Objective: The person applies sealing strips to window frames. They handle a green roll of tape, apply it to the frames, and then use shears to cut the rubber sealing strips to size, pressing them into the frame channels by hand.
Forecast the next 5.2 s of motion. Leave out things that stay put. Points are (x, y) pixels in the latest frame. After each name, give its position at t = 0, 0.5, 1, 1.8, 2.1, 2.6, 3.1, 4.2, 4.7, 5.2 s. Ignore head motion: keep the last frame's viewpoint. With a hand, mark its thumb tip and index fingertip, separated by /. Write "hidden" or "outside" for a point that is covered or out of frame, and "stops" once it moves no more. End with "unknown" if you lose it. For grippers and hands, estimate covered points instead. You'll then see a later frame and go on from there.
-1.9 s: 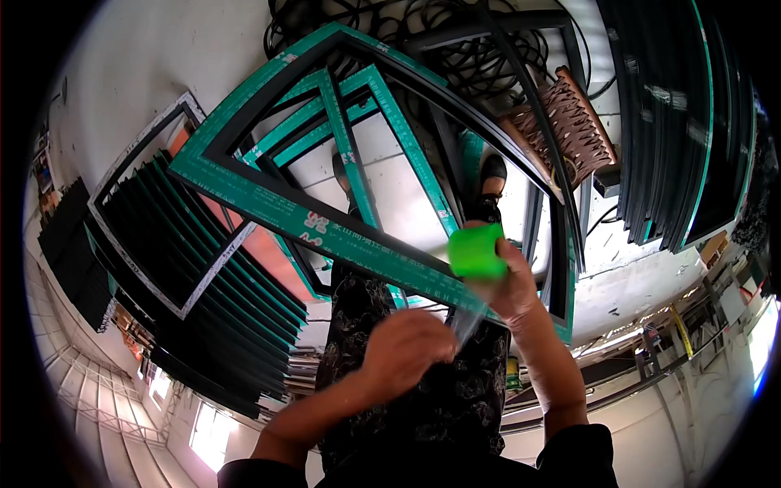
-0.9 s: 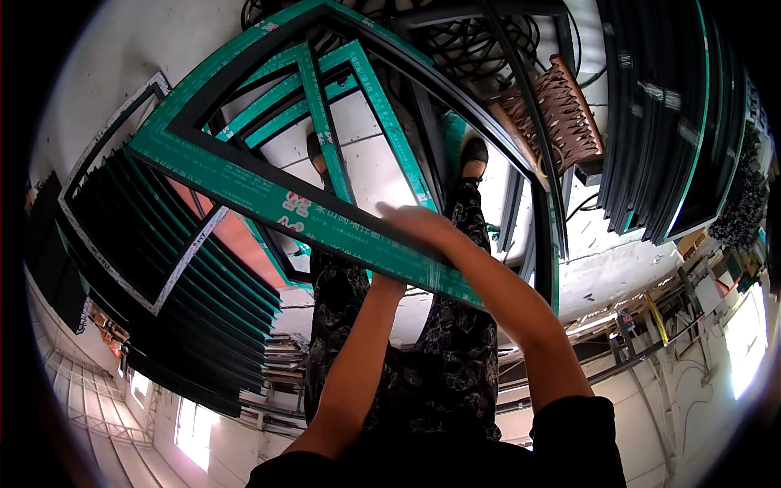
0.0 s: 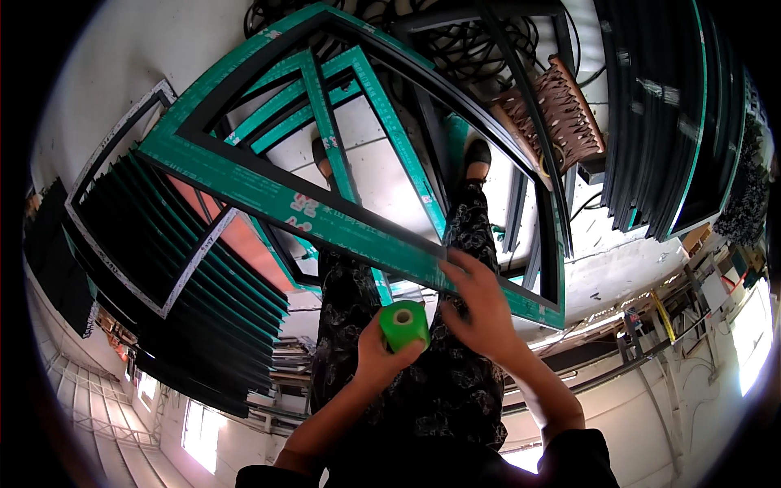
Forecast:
green tape roll: (404, 325) (479, 183) (377, 295) (504, 197) (496, 231) (571, 210) (572, 130) stops
green and black window frame bundle: (362, 159) (366, 155) (373, 156) (404, 161) (414, 162) (403, 172) (408, 171) (374, 194) (339, 233) (240, 208)
left hand: (419, 341)/(409, 307) (368, 261)/(402, 262) (371, 282)/(382, 278) (475, 235)/(471, 238) (465, 229)/(457, 230) (427, 249)/(407, 243) (458, 244)/(421, 247) (382, 271)/(359, 265) (322, 407)/(292, 353) (146, 406)/(167, 382)
right hand: (446, 306)/(450, 257) (465, 199)/(485, 163) (452, 231)/(455, 214) (485, 218)/(505, 173) (482, 249)/(497, 201) (559, 236)/(566, 174) (565, 141)/(586, 128) (468, 373)/(473, 363) (369, 454)/(408, 427) (271, 295)/(333, 237)

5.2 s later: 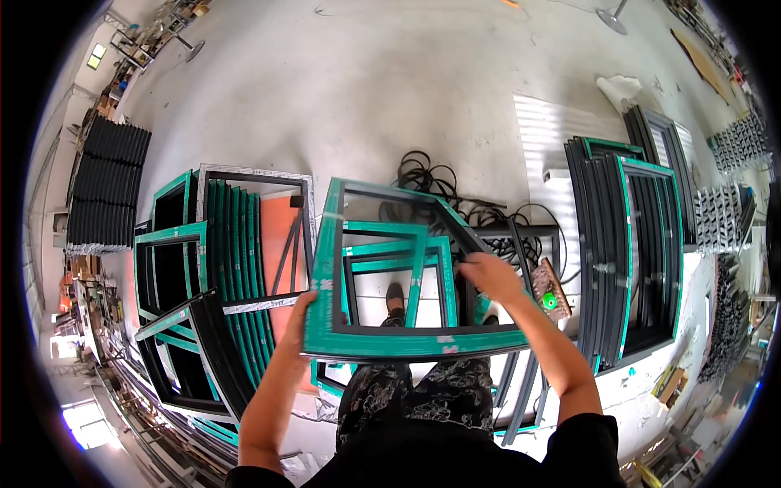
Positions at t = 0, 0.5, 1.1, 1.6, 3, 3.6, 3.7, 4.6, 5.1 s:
green and black window frame bundle: (409, 268) (385, 265) (423, 228) (488, 213) (490, 292) (480, 296) (481, 296) (509, 272) (500, 276)
long black sealing strip: (525, 268) (525, 268) (525, 268) (525, 268) (525, 268) (541, 286) (542, 283) (516, 262) (503, 260)
left hand: (314, 293)/(336, 299) (277, 310)/(299, 318) (347, 343)/(365, 347) (451, 326)/(460, 335) (488, 306)/(498, 305) (457, 314)/(466, 314) (461, 314)/(467, 313) (493, 293)/(523, 295) (518, 310)/(516, 304)
right hand: (464, 268)/(471, 271) (512, 286)/(480, 294) (478, 149)/(469, 166) (488, 150)/(487, 169) (529, 403)/(541, 387) (530, 342)/(544, 337) (534, 344)/(542, 340) (520, 381)/(526, 378) (518, 368)/(530, 362)

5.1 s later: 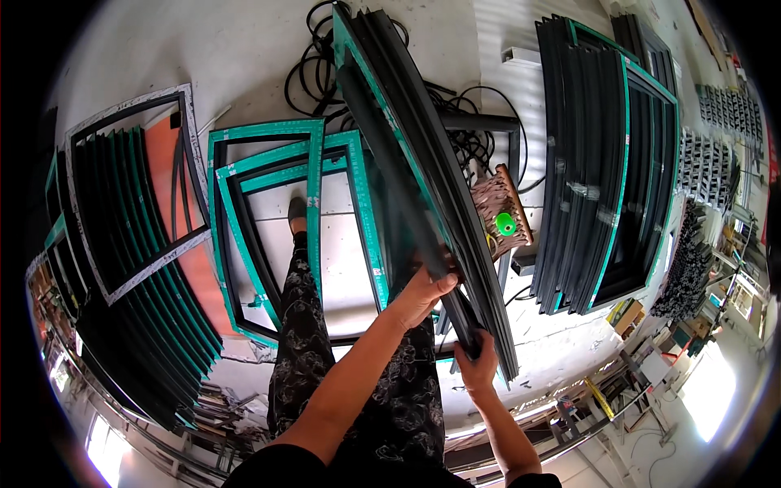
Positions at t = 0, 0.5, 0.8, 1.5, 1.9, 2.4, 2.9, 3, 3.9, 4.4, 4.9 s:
green and black window frame bundle: (427, 201) (417, 186) (432, 189) (433, 195) (430, 194) (425, 187) (450, 189) (464, 190) (470, 212) (472, 214) (471, 202)
long black sealing strip: (417, 220) (354, 242) (210, 176) (369, 281) (380, 303) (379, 300) (424, 270) (437, 253) (492, 219) (497, 221) (499, 221)
left hand: (456, 275)/(453, 250) (402, 270)/(399, 256) (270, 197)/(254, 172) (382, 304)/(395, 311) (376, 317)/(390, 316) (385, 300)/(380, 298) (404, 244)/(424, 250) (420, 235)/(439, 236) (482, 212)/(499, 208) (493, 219)/(507, 218) (497, 231)/(513, 225)
right hand: (457, 343)/(474, 332) (453, 281)/(493, 245) (497, 258)/(505, 226) (482, 260)/(497, 229) (481, 261)/(500, 229) (474, 264)/(497, 233) (508, 196)/(515, 186) (521, 190)/(522, 181) (518, 211)/(519, 195) (522, 208)/(523, 194) (526, 217)/(527, 202)

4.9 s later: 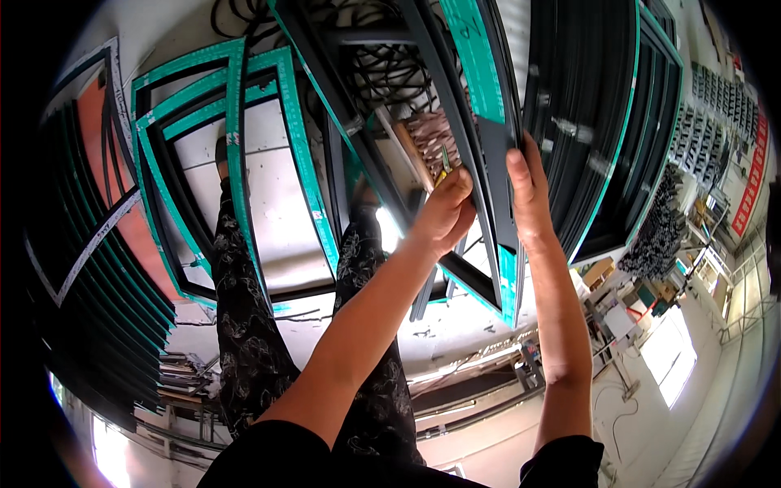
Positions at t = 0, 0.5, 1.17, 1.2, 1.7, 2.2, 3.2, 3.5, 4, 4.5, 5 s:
green and black window frame bundle: (427, 122) (413, 111) (406, 90) (404, 92) (435, 121) (435, 122) (437, 130) (437, 132) (431, 136) (396, 103) (382, 76)
long black sealing strip: (470, 152) (458, 140) (472, 123) (470, 121) (477, 148) (467, 150) (472, 152) (471, 153) (456, 159) (434, 135) (454, 110)
left hand: (466, 167)/(488, 159) (457, 162)/(472, 161) (471, 166)/(489, 162) (472, 165)/(490, 161) (469, 154)/(491, 154) (457, 161)/(478, 154) (461, 152)/(482, 149) (460, 151)/(481, 149) (447, 158)/(473, 155) (433, 170)/(456, 167) (462, 157)/(483, 161)
right hand: (516, 149)/(512, 128) (519, 142)/(512, 123) (517, 143)/(514, 124) (518, 143)/(516, 123) (515, 134)/(511, 118) (520, 135)/(512, 120) (511, 138)/(507, 122) (511, 137)/(507, 120) (488, 149)/(494, 120) (471, 165)/(493, 135) (494, 158)/(504, 136)

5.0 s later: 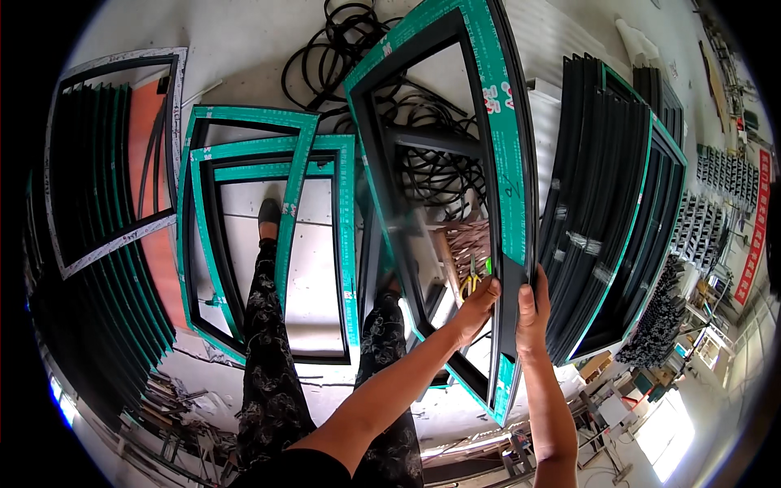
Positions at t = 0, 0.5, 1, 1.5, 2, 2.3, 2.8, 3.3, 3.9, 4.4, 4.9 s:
green and black window frame bundle: (445, 201) (454, 205) (474, 241) (479, 247) (472, 247) (463, 227) (445, 199) (430, 199) (351, 246) (378, 276) (409, 334)
long black sealing strip: (495, 238) (503, 241) (507, 263) (502, 268) (497, 269) (498, 255) (502, 232) hidden hidden hidden hidden
left hand: (497, 279)/(511, 280) (503, 285)/(514, 279) (508, 274)/(520, 273) (501, 276)/(518, 272) (498, 283)/(512, 277) (496, 287)/(511, 285) (498, 284)/(512, 288) (453, 289)/(479, 291) (350, 313)/(373, 314) (387, 359)/(412, 319) (391, 453)/(376, 385)
right hand: (526, 288)/(531, 264) (533, 287)/(534, 262) (539, 276)/(536, 255) (531, 281)/(532, 254) (527, 287)/(533, 259) (529, 297)/(536, 265) (527, 294)/(534, 264) (474, 322)/(506, 287) (390, 375)/(397, 349) (374, 376)/(375, 360) (407, 454)/(404, 431)

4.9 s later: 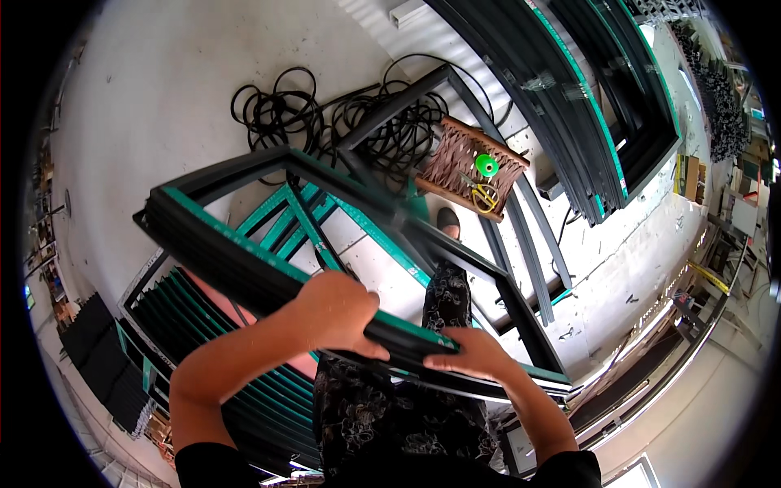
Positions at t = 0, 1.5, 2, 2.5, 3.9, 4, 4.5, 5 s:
green and black window frame bundle: (360, 268) (372, 412) (576, 301) (559, 191) (564, 162) (559, 156) (580, 166) (571, 161)
left hand: (382, 361)/(349, 312) (323, 464)/(290, 413) (558, 385)/(500, 320) (533, 255)/(483, 189) (516, 54)/(496, 50) (524, 32)/(499, 31) (586, 32)/(528, 27) (553, 23)/(521, 19)
right hand: (425, 366)/(442, 349) (382, 485)/(427, 449) (589, 369)/(574, 344) (572, 265)/(562, 269) (667, 235)/(662, 233) (613, 198)/(605, 182) (607, 107)/(598, 97) (602, 94)/(595, 95)

